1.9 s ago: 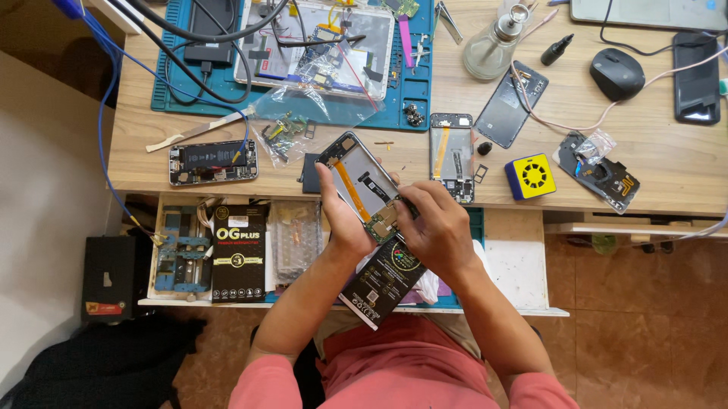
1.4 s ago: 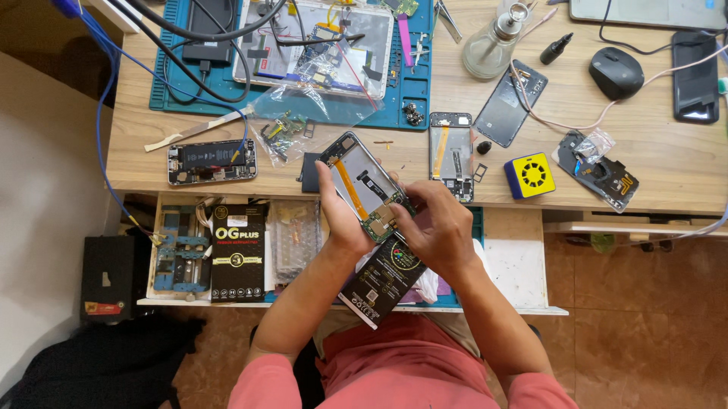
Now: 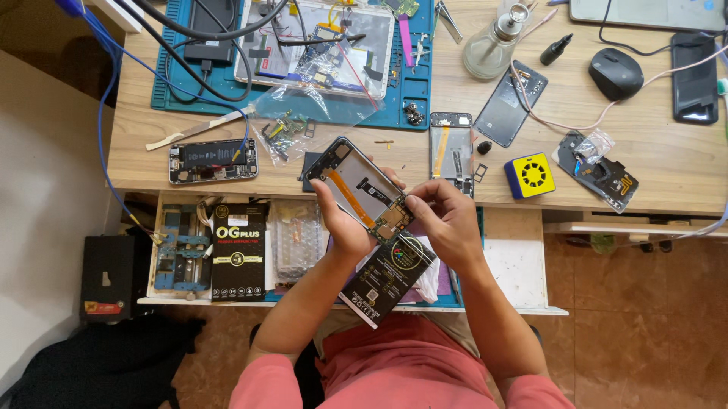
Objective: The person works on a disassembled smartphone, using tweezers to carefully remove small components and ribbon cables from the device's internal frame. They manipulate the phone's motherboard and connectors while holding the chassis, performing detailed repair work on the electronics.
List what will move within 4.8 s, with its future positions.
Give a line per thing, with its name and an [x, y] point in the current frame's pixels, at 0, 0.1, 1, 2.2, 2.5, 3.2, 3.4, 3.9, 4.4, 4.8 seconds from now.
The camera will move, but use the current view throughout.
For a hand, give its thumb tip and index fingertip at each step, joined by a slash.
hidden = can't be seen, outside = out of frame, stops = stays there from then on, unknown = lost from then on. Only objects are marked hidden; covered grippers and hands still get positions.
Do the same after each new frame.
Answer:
left hand: [311, 185]/[372, 161] [311, 186]/[372, 162] [319, 183]/[368, 158] [317, 175]/[384, 163] [318, 175]/[386, 160] [318, 173]/[387, 163] [319, 172]/[387, 165] [322, 171]/[389, 175] [322, 171]/[392, 174] [319, 168]/[386, 169]
right hand: [407, 202]/[407, 199] [408, 200]/[408, 197] [414, 191]/[413, 190] [424, 195]/[429, 188] [424, 198]/[426, 190] [430, 201]/[426, 192] [423, 196]/[418, 187] [432, 199]/[432, 186] [433, 200]/[428, 188] [418, 197]/[414, 201]

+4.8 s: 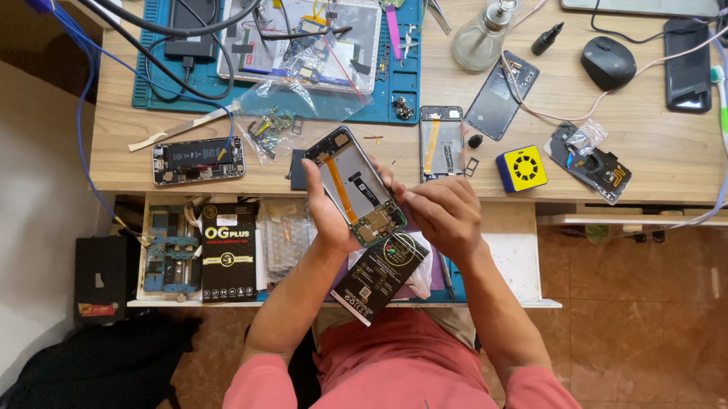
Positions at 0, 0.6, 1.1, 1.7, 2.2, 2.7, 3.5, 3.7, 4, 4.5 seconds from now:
open smartphone chassis with orange ribbon cable and green motherboard: [354, 186] [343, 179] [349, 177] [353, 179] [348, 182] [353, 181] [370, 183] stops
left hand: [304, 165]/[373, 165] [291, 168]/[357, 151] [297, 170]/[366, 147] [300, 169]/[375, 146] [295, 173]/[372, 153] [297, 173]/[377, 144] [388, 179]/[376, 155] [387, 181]/[374, 158] [390, 180]/[375, 158] [393, 180]/[378, 158]
right hand: [406, 194]/[401, 198] [400, 181]/[406, 182] [395, 179]/[398, 182] [403, 186]/[406, 189] [393, 192]/[397, 191] [400, 193]/[405, 192] [422, 181]/[425, 180] stops

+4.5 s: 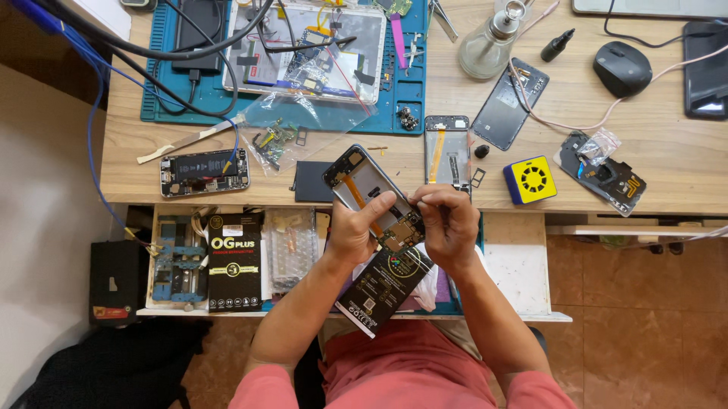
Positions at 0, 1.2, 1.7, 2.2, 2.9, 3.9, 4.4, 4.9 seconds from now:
open smartphone chassis with orange ribbon cable and green motherboard: [374, 199] [381, 202] [373, 193] [341, 178] [371, 189] [375, 198] [372, 196] [378, 201]
left hand: [396, 195]/[380, 173] [392, 207]/[396, 196] [379, 193]/[382, 182] [346, 172]/[332, 156] [383, 190]/[372, 174] [389, 200]/[380, 185] [386, 195]/[375, 178] [391, 196]/[383, 177]
right hand: [421, 201]/[425, 202] [436, 214]/[441, 214] [444, 188]/[446, 188] [403, 174]/[406, 172] [411, 188]/[405, 183] [412, 194]/[407, 192] [412, 199]/[408, 195] [419, 204]/[417, 200]

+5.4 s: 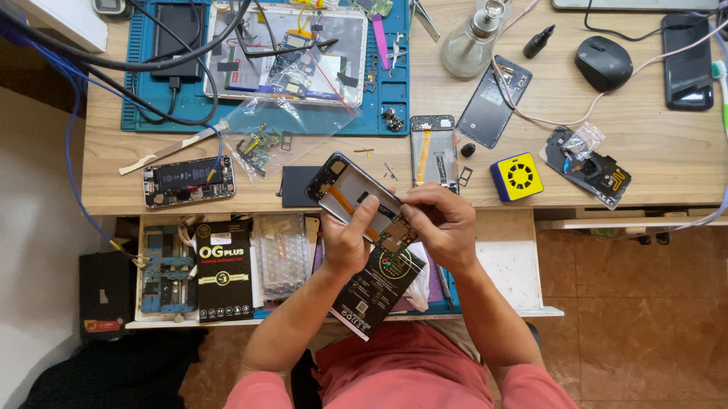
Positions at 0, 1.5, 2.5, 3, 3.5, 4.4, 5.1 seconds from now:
open smartphone chassis with orange ribbon cable and green motherboard: [362, 204] [377, 228] [377, 230] [378, 229] [378, 229] [322, 201] [323, 203]
left hand: [378, 200]/[367, 177] [378, 210]/[389, 198] [378, 208]/[392, 201] [378, 210]/[391, 202] [380, 208]/[390, 204] [301, 186]/[310, 180] [305, 187]/[312, 182]
right hand: [402, 206]/[402, 200] [404, 205]/[398, 206] [401, 206]/[389, 207] [400, 206]/[391, 207] [400, 207]/[390, 208] [404, 186]/[404, 178] [395, 174]/[398, 177]

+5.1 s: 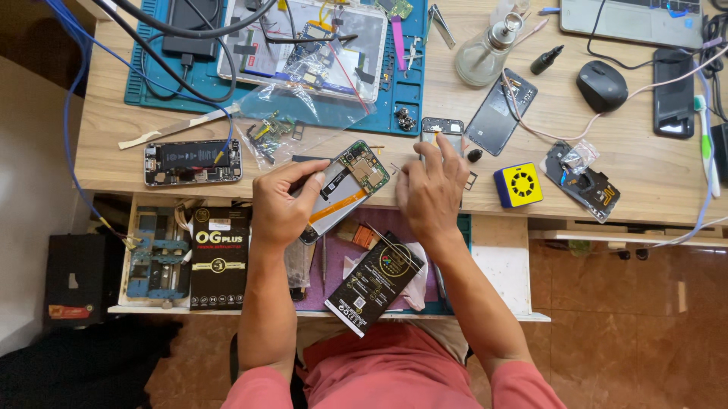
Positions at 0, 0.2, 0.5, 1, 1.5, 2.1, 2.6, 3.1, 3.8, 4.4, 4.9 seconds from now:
open smartphone chassis with orange ribbon cable and green motherboard: [338, 191] [340, 195] [367, 212] [384, 224] [413, 218] [447, 201] [449, 202] [447, 203] [442, 206] [439, 212] [440, 213]
tiny thin metal strip: [397, 167] [415, 165] hidden hidden hidden [475, 165] [475, 167] hidden hidden hidden hidden
left hand: [321, 173]/[329, 168] [323, 177]/[333, 170] [359, 194]/[371, 190] [379, 203]/[390, 200] [412, 194]/[427, 190] [448, 178]/[463, 173] [448, 178]/[464, 175] [449, 179]/[467, 177] [447, 183]/[462, 182] stops
right hand: [405, 170]/[409, 173] [423, 169]/[420, 169] [417, 196]/[414, 193] [409, 199]/[414, 198] [441, 191]/[447, 198] [476, 174]/[479, 177] [478, 181]/[485, 184] [474, 185]/[481, 189] [469, 191]/[475, 193] [466, 192]/[478, 193] [461, 193]/[457, 166]

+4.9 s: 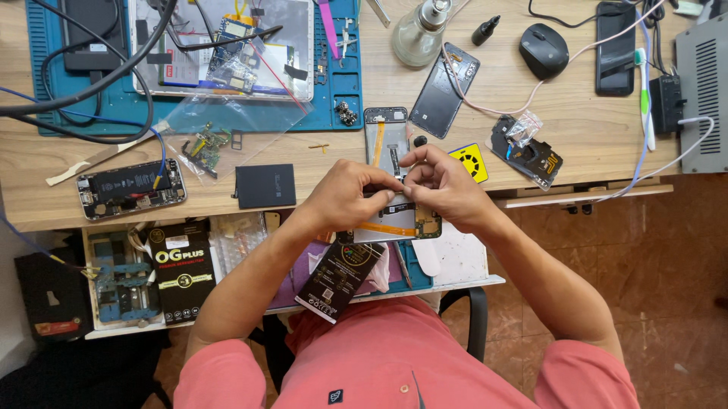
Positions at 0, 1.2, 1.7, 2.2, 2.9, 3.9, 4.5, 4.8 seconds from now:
left hand: [390, 193]/[405, 187] [393, 196]/[402, 192] [386, 190]/[396, 185] [383, 187]/[390, 173] [376, 189]/[390, 186] [376, 192]/[387, 194] [374, 194]/[398, 188] [375, 195]/[400, 185]
right hand: [406, 192]/[401, 164] [406, 192]/[398, 165] [405, 183]/[404, 143] [406, 179]/[419, 132] [408, 179]/[414, 145] [400, 183]/[400, 171] [399, 185]/[409, 165] [401, 184]/[412, 160]

